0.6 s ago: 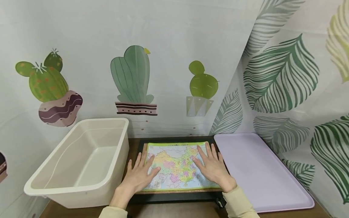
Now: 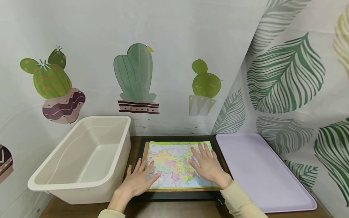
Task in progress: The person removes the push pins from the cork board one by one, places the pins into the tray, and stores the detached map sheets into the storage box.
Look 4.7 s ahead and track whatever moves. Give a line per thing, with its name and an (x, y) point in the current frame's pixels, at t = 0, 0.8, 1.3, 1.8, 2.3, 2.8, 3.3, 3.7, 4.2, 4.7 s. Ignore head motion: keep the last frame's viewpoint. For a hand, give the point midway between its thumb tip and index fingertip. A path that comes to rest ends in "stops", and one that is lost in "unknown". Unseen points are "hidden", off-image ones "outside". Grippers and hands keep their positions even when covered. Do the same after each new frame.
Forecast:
left hand: (157, 168) (158, 175) (158, 177) unknown
right hand: (191, 155) (186, 158) (180, 150) (178, 144) (178, 141) (178, 144) stops

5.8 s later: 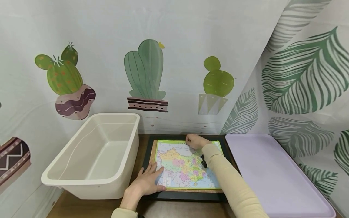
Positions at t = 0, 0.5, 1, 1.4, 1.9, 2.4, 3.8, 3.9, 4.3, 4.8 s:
small metal push pin: (187, 142) (187, 142) (188, 142) (189, 142) (195, 140) (206, 141) (248, 159) (250, 160) (256, 162) (258, 165)
right hand: (187, 143) (187, 143) (188, 144) (190, 141) (196, 140) (207, 142) (252, 160) (254, 161) (259, 163) (262, 165)

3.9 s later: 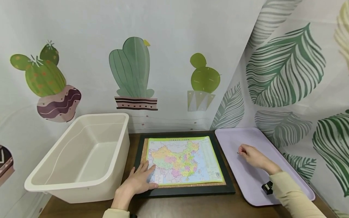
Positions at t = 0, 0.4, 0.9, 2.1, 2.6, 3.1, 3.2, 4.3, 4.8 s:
small metal push pin: (238, 153) (243, 154) (245, 157) (245, 157) hidden hidden hidden (244, 156) (244, 156)
right hand: (241, 154) (246, 156) (249, 157) (247, 158) (244, 151) (236, 146) (234, 146) (215, 147) (213, 147)

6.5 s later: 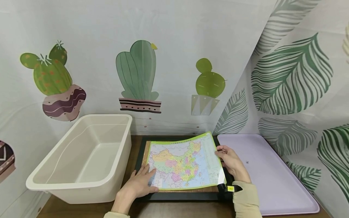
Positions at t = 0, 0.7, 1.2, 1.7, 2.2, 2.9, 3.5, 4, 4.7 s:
green-bordered map sheet: (183, 163) (184, 161) (186, 158) (188, 154) (187, 147) (182, 142) (172, 138) (153, 140) (132, 140)
left hand: (158, 180) (158, 179) (158, 175) (152, 181) (120, 183) (91, 186) (87, 188) stops
right hand: (216, 150) (218, 148) (220, 146) (222, 146) (224, 143) (220, 140) (213, 138) (197, 136) (173, 128)

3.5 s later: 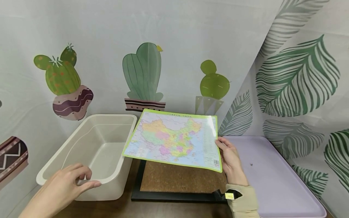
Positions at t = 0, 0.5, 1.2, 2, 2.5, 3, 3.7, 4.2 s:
green-bordered map sheet: (176, 139) (157, 139) (137, 139) (119, 144) (117, 148) (115, 152) (113, 157) (113, 157)
right hand: (217, 139) (200, 136) (177, 128) (152, 127) (142, 129) (134, 131) stops

